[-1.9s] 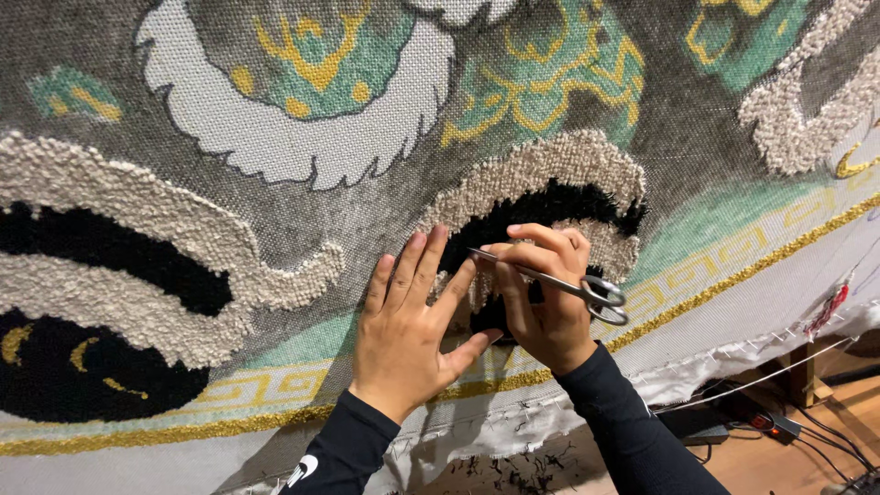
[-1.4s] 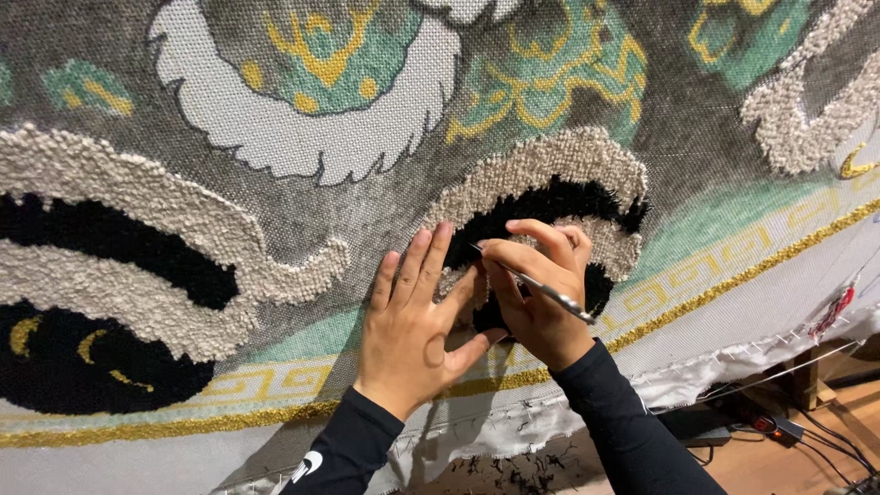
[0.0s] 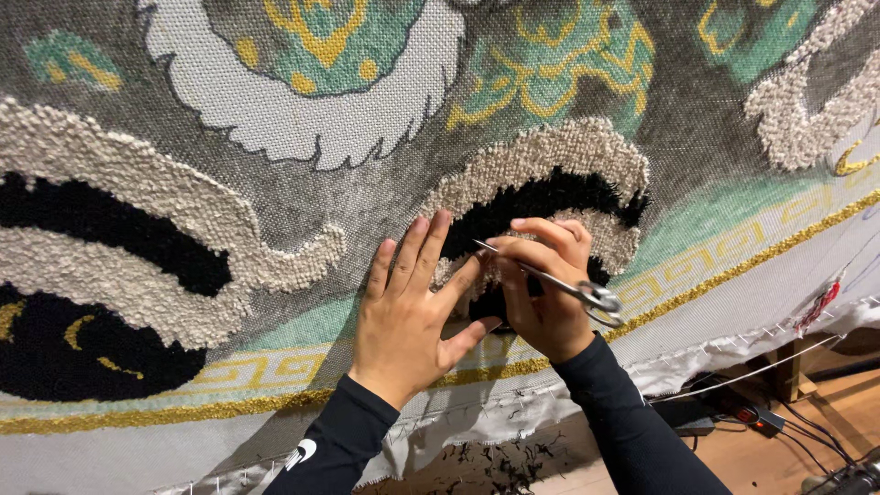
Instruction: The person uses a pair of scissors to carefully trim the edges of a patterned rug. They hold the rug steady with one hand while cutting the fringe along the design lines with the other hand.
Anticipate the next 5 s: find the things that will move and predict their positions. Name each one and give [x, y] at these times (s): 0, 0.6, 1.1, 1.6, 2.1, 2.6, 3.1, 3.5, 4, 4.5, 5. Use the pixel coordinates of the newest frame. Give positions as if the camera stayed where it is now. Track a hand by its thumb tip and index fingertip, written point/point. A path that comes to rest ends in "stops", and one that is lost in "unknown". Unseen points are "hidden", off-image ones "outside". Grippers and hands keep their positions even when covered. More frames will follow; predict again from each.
small metal scissors: [550, 279] [550, 280] [534, 278] [541, 278] [546, 276] [540, 275] [530, 278] [536, 276] stops
left hand: [493, 324]/[486, 249] [495, 328]/[487, 252] [494, 324]/[484, 251] [494, 324]/[483, 252] [493, 323]/[483, 253] [491, 322]/[474, 265] [491, 323]/[469, 269] [491, 325]/[475, 267] [491, 324]/[478, 265] stops

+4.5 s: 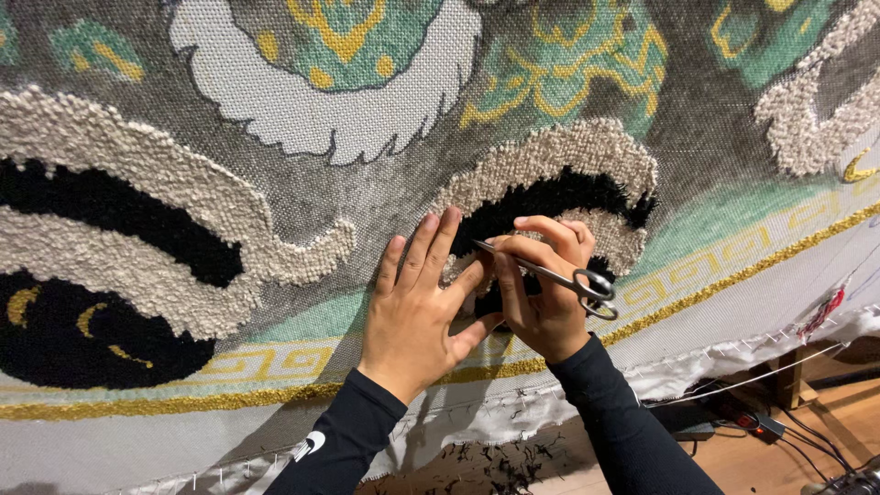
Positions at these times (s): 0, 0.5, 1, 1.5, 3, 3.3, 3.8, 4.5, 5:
left hand: [499, 321]/[490, 258] [498, 321]/[488, 259] [497, 323]/[477, 265] [496, 320]/[482, 263] [490, 323]/[487, 259] [482, 316]/[475, 252] stops

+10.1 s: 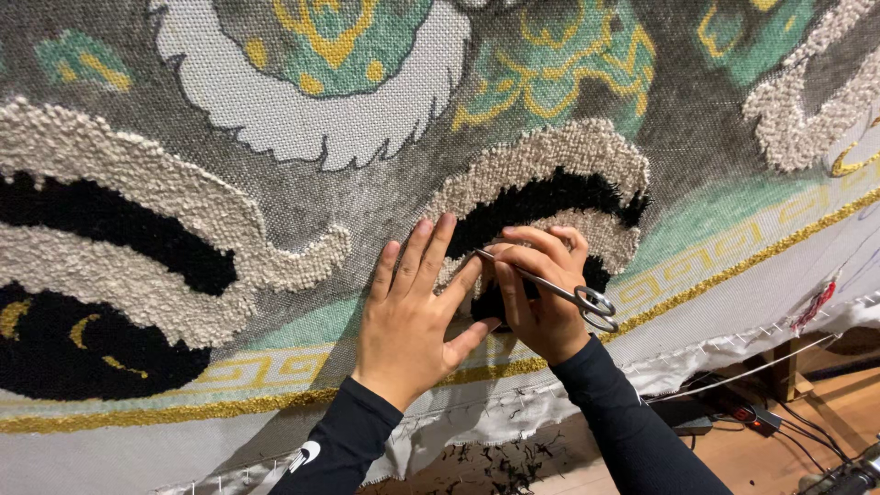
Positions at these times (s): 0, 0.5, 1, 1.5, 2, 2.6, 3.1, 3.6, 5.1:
small metal scissors: [547, 285] [559, 284] [551, 282] [551, 282] [567, 288] [588, 283] [503, 265] [509, 271] [534, 258]
left hand: [490, 325]/[480, 258] [493, 323]/[483, 256] [493, 324]/[484, 257] [492, 324]/[482, 259] [498, 337]/[491, 280] [501, 342]/[493, 280] [501, 348]/[488, 291] stops
right hand: [501, 260]/[501, 254] [512, 260]/[511, 256] [504, 259]/[501, 255] [505, 259]/[502, 254] [519, 263]/[514, 257] [547, 271]/[533, 268] [483, 261]/[494, 245] [493, 274]/[501, 260] [498, 280]/[501, 271]

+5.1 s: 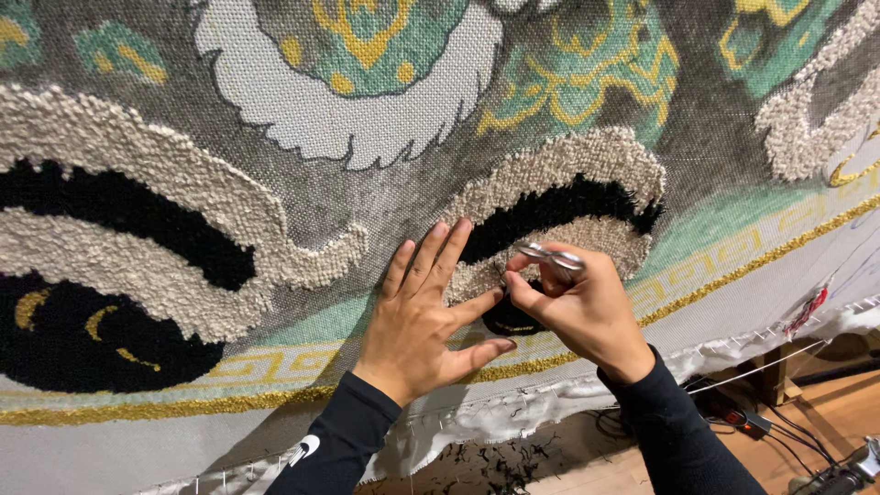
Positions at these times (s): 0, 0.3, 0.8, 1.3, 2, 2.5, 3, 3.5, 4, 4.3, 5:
small metal scissors: [547, 260] [522, 277] [517, 259] [539, 259] [521, 274] [553, 271] [578, 273] [626, 232] [577, 283] [564, 279] [559, 270]
left hand: [511, 349]/[499, 296] [513, 355]/[495, 300] [513, 362]/[485, 311] [512, 363]/[489, 308] [512, 363]/[486, 309] [509, 347]/[470, 304] [506, 319]/[474, 249] [500, 255]/[489, 192] [485, 250]/[484, 188] [484, 248]/[480, 184] [467, 238]/[478, 179]
right hand: [511, 281]/[513, 272] [501, 284]/[504, 268] [495, 260]/[503, 248] [502, 274]/[510, 270] [501, 283]/[505, 266] [517, 307]/[519, 302] [545, 315]/[549, 321] [606, 235]/[565, 240] [535, 266]/[529, 247] [521, 260]/[518, 243] [512, 252]/[509, 238]

